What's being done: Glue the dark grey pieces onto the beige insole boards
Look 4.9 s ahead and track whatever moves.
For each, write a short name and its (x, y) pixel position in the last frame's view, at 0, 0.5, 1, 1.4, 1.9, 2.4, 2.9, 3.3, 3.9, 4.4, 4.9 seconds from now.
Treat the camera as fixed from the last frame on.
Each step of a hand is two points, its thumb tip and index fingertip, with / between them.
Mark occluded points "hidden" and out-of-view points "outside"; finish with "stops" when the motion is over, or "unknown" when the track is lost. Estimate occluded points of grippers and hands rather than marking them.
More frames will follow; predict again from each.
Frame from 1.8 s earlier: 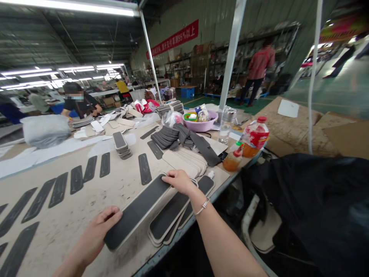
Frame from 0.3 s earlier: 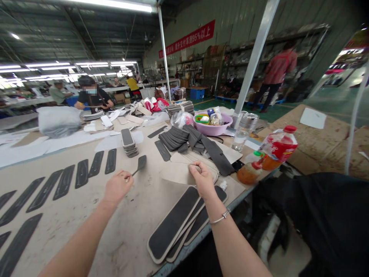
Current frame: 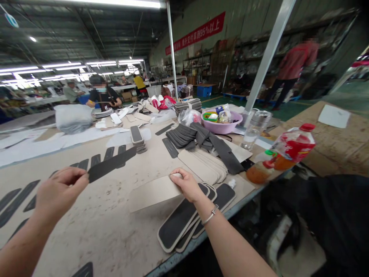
dark grey strip: (111, 164) (126, 194) (142, 194) (152, 200) stops
beige insole board: (156, 192) (153, 205) stops
left hand: (86, 178)/(84, 179) (96, 204)/(95, 197) (115, 195)/(113, 197) (129, 199)/(128, 202) (129, 197)/(128, 204) (131, 199)/(130, 205) (132, 199)/(130, 205) (132, 198)/(130, 204) (132, 198)/(130, 204) (132, 200)/(127, 205) (132, 200)/(126, 204)
right hand: (170, 177)/(171, 176) (170, 176)/(166, 180) (175, 185)/(173, 188) (180, 188)/(179, 192) (182, 189)/(182, 192) (182, 191)/(182, 194) (184, 192)/(183, 194) (184, 191)/(183, 194) (184, 190)/(183, 194) (183, 190)/(184, 188) (182, 190)/(184, 188)

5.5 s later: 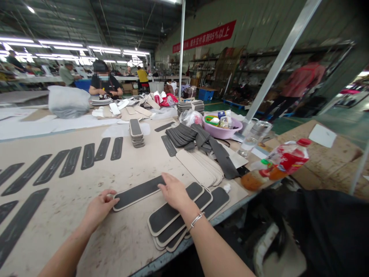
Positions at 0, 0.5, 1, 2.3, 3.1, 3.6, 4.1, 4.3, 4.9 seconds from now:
dark grey strip: (139, 192) (140, 193) (144, 193) (145, 191) (142, 193) (182, 208) (179, 208) stops
beige insole board: (140, 198) (140, 198) (144, 198) (147, 196) (144, 198) (184, 214) (180, 212) stops
left hand: (117, 198)/(115, 196) (120, 198)/(119, 199) (153, 203)/(150, 187) (136, 209)/(132, 192) (124, 203)/(126, 191) (166, 207)/(164, 220) (141, 209)/(142, 201) (141, 211)/(143, 202) (143, 214)/(144, 204)
right hand: (160, 185)/(161, 174) (156, 195)/(163, 180) (158, 198)/(164, 182) (159, 190)/(166, 176) (163, 167)/(161, 167) (203, 175)/(200, 176) (188, 169)/(187, 165) (174, 158)/(174, 156) (166, 159)/(168, 158)

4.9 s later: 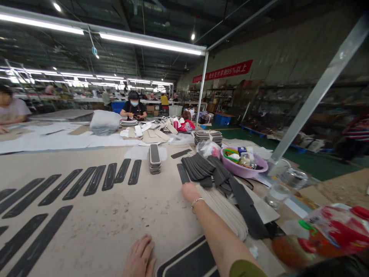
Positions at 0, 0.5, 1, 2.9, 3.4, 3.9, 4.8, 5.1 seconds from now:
dark grey strip: (183, 174) (161, 211) (156, 209) (81, 228) (115, 246) (128, 270) (147, 251) (151, 251)
beige insole board: hidden hidden hidden (142, 249) (137, 257) stops
left hand: (153, 260)/(155, 246) (147, 253)/(150, 246) (144, 247)/(144, 247) (30, 242)/(48, 237) (64, 264)/(67, 268) outside/(75, 275) (107, 264)/(111, 256) (118, 259)/(117, 260)
right hand: (182, 191)/(184, 191) (153, 233)/(149, 236) (156, 236)/(152, 232) (158, 228)/(153, 224) (158, 232)/(159, 233) (171, 256)/(174, 245) (187, 246)/(186, 248) (188, 239)/(189, 233)

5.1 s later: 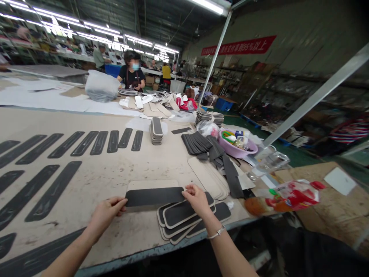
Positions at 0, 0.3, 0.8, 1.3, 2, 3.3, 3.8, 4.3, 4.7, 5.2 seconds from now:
dark grey strip: (155, 196) (153, 188) stops
beige insole board: (153, 185) (153, 185) (153, 185) (153, 185) (153, 185) (153, 185) (153, 185) (153, 185) (155, 196) (152, 196)
left hand: (129, 198)/(127, 200) (132, 188)/(128, 191) (132, 188)/(128, 192) (133, 191)/(127, 191) (134, 190)/(127, 190) (131, 192)/(126, 190) (133, 190)/(126, 189) (131, 192)/(133, 188) (129, 191)/(132, 187) (129, 191)/(129, 186)
right hand: (183, 191)/(185, 188) (178, 185)/(180, 182) (178, 186)/(178, 185) (178, 188)/(178, 186) (178, 187)/(178, 184) (177, 185)/(178, 184) (177, 183)/(175, 182) (181, 186)/(181, 184) (126, 205)/(136, 184) (172, 185)/(177, 177)

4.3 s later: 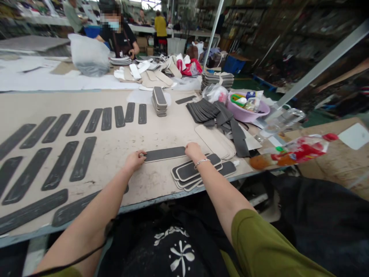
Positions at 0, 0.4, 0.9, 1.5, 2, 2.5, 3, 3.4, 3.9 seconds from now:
dark grey strip: (165, 154) (163, 153) (163, 154) (167, 154) (188, 165) (195, 172) (193, 170) (197, 169) (197, 169)
beige insole board: (165, 159) (166, 156) (164, 157) (167, 159) (192, 171) (198, 176) (195, 174) (197, 172) (197, 172)
dark grey strip: (80, 207) (80, 207) (80, 207) (80, 207) (80, 207) (80, 207) (80, 207) (80, 207) (102, 203)
beige insole board: hidden hidden hidden hidden hidden hidden hidden (207, 139) (201, 144)
left hand: (144, 158)/(145, 156) (142, 157)/(144, 155) (142, 158)/(141, 155) (142, 159)/(142, 157) (169, 169)/(166, 174) (178, 170)/(176, 178) (176, 171)/(174, 179) (169, 179)/(166, 185) (57, 236)/(67, 229)
right hand: (188, 151)/(188, 149) (142, 167)/(147, 152) (179, 150)/(183, 144) (186, 141)/(186, 135) (210, 145)/(207, 143) (202, 156)/(203, 146) (191, 165)/(192, 151) (215, 150)/(219, 146) (205, 142)/(203, 140)

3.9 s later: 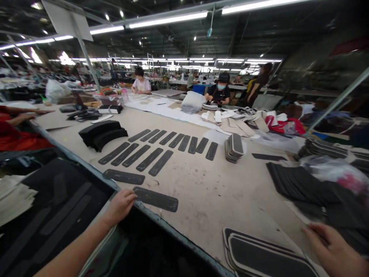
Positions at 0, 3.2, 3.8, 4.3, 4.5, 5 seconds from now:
dark grey strip: (156, 199) (187, 190) (203, 194) stops
beige insole board: (288, 223) (213, 201) stops
right hand: (300, 227)/(294, 221) (225, 203)/(222, 203) (236, 206)/(235, 209) stops

